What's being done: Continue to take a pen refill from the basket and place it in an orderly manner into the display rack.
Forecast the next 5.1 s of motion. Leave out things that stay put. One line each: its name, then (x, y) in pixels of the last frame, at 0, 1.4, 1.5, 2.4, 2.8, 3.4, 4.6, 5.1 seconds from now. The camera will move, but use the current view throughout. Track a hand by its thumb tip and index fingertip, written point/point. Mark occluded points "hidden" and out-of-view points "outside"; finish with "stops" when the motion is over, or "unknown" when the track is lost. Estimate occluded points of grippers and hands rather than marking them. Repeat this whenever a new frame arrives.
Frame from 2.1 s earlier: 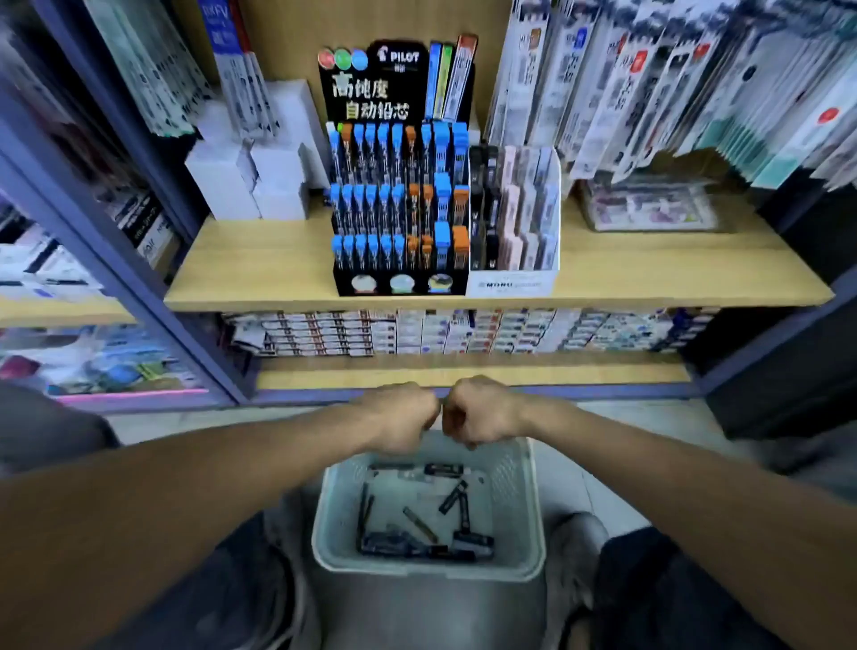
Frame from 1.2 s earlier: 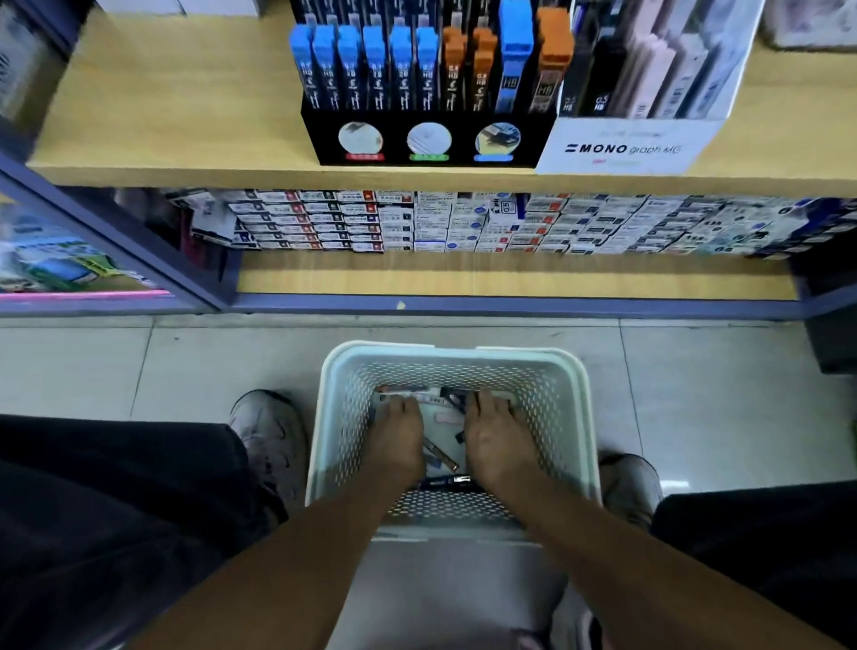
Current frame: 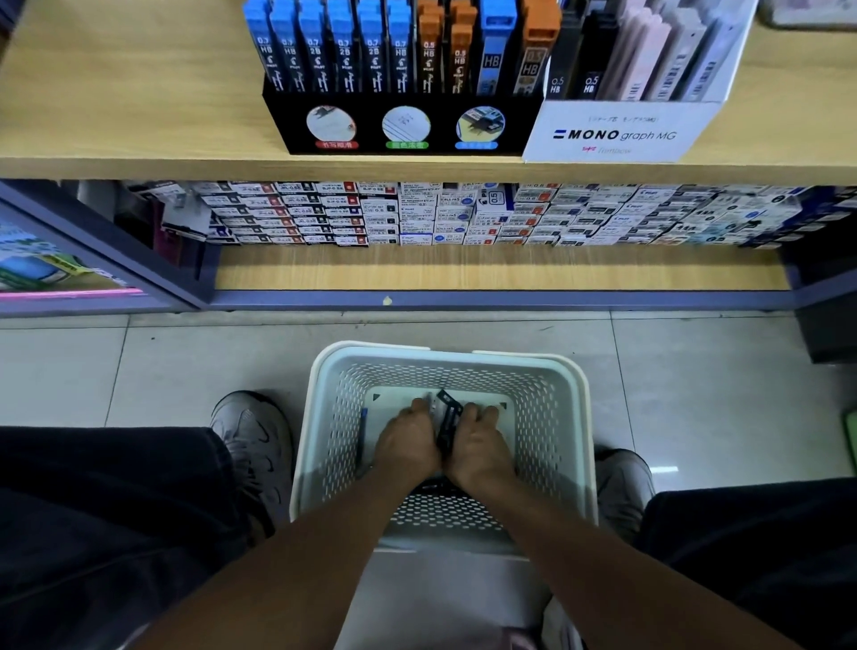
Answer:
bunch of refill cases: hidden (407, 417) (415, 423) (422, 438) (428, 443) hidden (424, 405) (437, 359)
black refill case: hidden hidden hidden hidden hidden hidden (441, 458) (510, 400)
left hand: (438, 442)/(420, 411) (420, 427)/(418, 424) (418, 429)/(415, 419) (405, 453)/(410, 427) (418, 469)/(416, 420) (407, 460)/(404, 420) (455, 397)/(450, 420) (501, 309)/(490, 339)
right hand: (449, 450)/(468, 414) (458, 425)/(440, 392) (471, 431)/(442, 391) (460, 441)/(457, 406) (433, 462)/(443, 408) (449, 455)/(448, 406) (432, 449)/(431, 448) (477, 386)/(487, 375)

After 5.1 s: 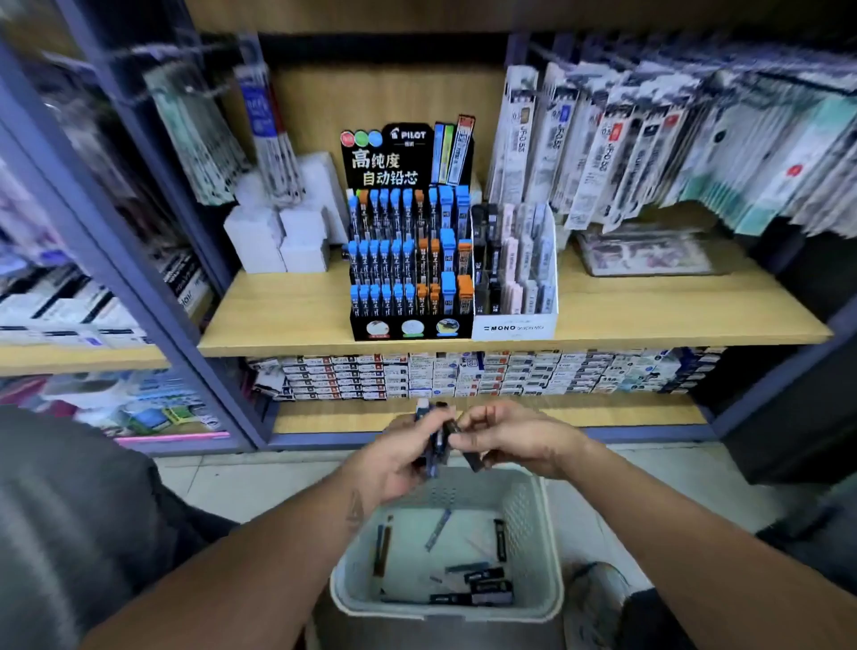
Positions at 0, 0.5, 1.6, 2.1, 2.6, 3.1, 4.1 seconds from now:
bunch of refill cases: (430, 440) (427, 305) (438, 203) (439, 216) (457, 232) (443, 230) (452, 228)
black refill case: (466, 449) (491, 288) (492, 197) (493, 202) (493, 202) (493, 202) hidden
black refill case: hidden hidden hidden hidden (482, 208) (517, 225) (498, 285)
left hand: (462, 407)/(460, 429) (468, 277)/(464, 286) (470, 174)/(461, 184) (477, 173)/(465, 200) (495, 187)/(494, 214) (494, 203)/(474, 214) (493, 205)/(480, 211)
right hand: (451, 447)/(456, 442) (490, 289)/(475, 279) (507, 198)/(502, 185) (509, 192)/(497, 186) (501, 201)/(501, 189) (527, 213)/(528, 203) (502, 277)/(494, 272)

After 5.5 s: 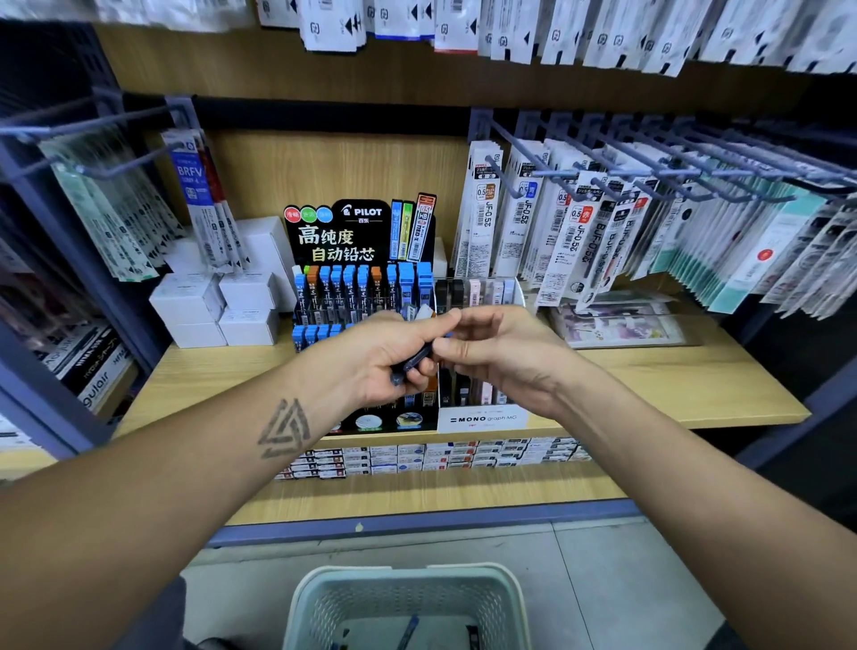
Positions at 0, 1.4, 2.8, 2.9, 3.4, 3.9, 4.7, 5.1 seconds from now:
bunch of refill cases: (411, 355) (268, 305) (285, 321) (285, 321) (384, 270) (392, 312) (373, 307) (383, 324)
black refill case with barcode: hidden hidden (343, 280) (356, 283) (436, 308) (466, 338) (450, 348) hidden
left hand: (466, 317)/(447, 340) (304, 258)/(291, 283) (332, 273)/(331, 293) (340, 284)/(337, 294) (432, 275)/(408, 287) (424, 302)/(417, 303) (410, 302)/(400, 302) (420, 316)/(407, 320)
right hand: (442, 351)/(433, 326) (379, 251)/(374, 240) (363, 280)/(360, 260) (378, 280)/(374, 259) (435, 326)/(422, 300) (473, 326)/(475, 317) (445, 332)/(440, 325) (415, 323)/(417, 304)

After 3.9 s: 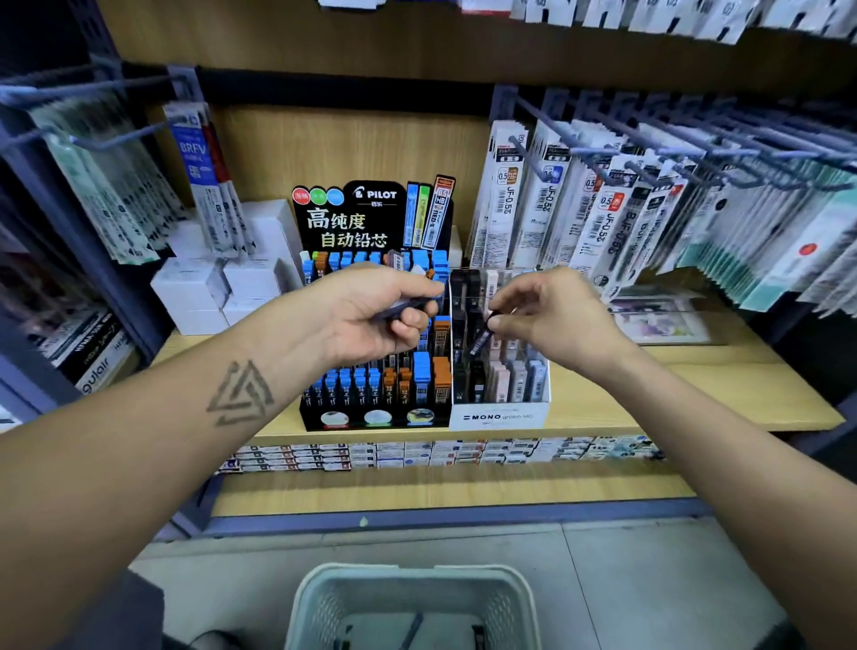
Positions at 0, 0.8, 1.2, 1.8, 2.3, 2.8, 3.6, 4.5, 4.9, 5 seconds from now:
bunch of refill cases: (406, 306) (385, 301) (395, 319) (364, 284) (291, 274) (281, 297) (278, 298) (293, 292) (266, 288) (270, 292)
black refill case with barcode: (482, 335) (465, 345) hidden hidden hidden hidden hidden hidden hidden hidden
blue-capped refill case: hidden hidden (399, 333) (417, 296) (374, 273) (347, 271) (340, 278) hidden hidden hidden
left hand: (440, 296)/(432, 297) (424, 295)/(414, 295) (435, 311)/(420, 314) (404, 306)/(393, 302) (325, 280)/(314, 280) (296, 283)/(300, 284) (292, 292)/(296, 287) (311, 297)/(309, 275) (292, 296)/(288, 281) (295, 298)/(290, 285)
right hand: (490, 322)/(492, 313) (459, 329)/(455, 320) (430, 319)/(431, 298) (447, 296)/(441, 279) (395, 248)/(395, 234) (350, 242)/(347, 234) (343, 260)/(341, 262) (360, 247)/(354, 223) (352, 234)/(346, 228) (352, 234)/(346, 227)

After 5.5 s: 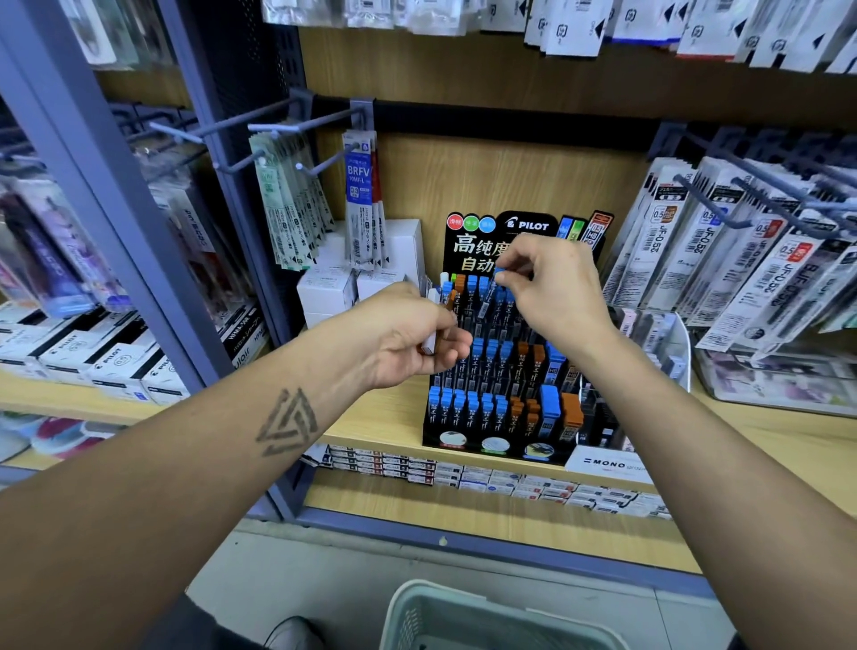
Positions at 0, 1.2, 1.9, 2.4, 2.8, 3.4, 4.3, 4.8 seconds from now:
bunch of refill cases: (430, 326) (466, 314) (410, 307) (412, 308) (428, 308) hidden hidden hidden
slim orange-capped refill case: hidden (503, 304) (463, 292) stops
white refill case: hidden hidden hidden hidden hidden (572, 333) (679, 339) (704, 321)
wide orange-capped refill case: hidden hidden hidden hidden hidden (532, 323) (633, 316) (614, 301)
left hand: (449, 323)/(432, 308) (489, 318)/(487, 314) (414, 302)/(418, 296) (416, 305)/(423, 302) (435, 304)/(441, 299) (560, 346)/(563, 344) (655, 347)/(656, 340) (625, 335)/(633, 336)
right hand: (500, 270)/(497, 267) (520, 282)/(521, 270) (473, 266)/(474, 262) (466, 270)/(466, 265) (490, 266)/(480, 254) (603, 323)/(598, 303) (720, 329)/(709, 310) (722, 305)/(722, 292)

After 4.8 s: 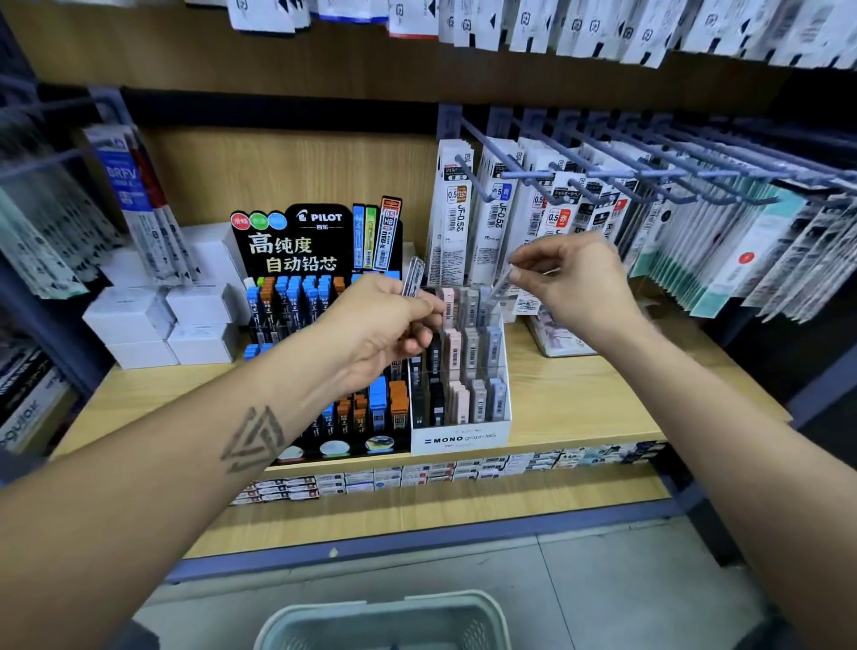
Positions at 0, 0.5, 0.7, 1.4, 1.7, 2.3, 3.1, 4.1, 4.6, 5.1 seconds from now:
white refill case: (498, 291) (480, 309) (477, 310) hidden hidden hidden hidden hidden hidden hidden
wide orange-capped refill case: (411, 284) (405, 285) (405, 288) (441, 303) (407, 309) (402, 332) (402, 354) (402, 329) hidden hidden
left hand: (424, 316)/(436, 315) (412, 317)/(422, 318) (416, 317)/(424, 320) (404, 318)/(413, 320) (396, 318)/(389, 321) (379, 348)/(389, 322) (339, 357)/(375, 342) outside outside outside
right hand: (509, 273)/(508, 262) (479, 298)/(474, 294) (476, 299)/(471, 296) (465, 327)/(469, 310) (400, 331)/(398, 314) (410, 315)/(409, 301) (392, 346)/(386, 340) outside outside outside

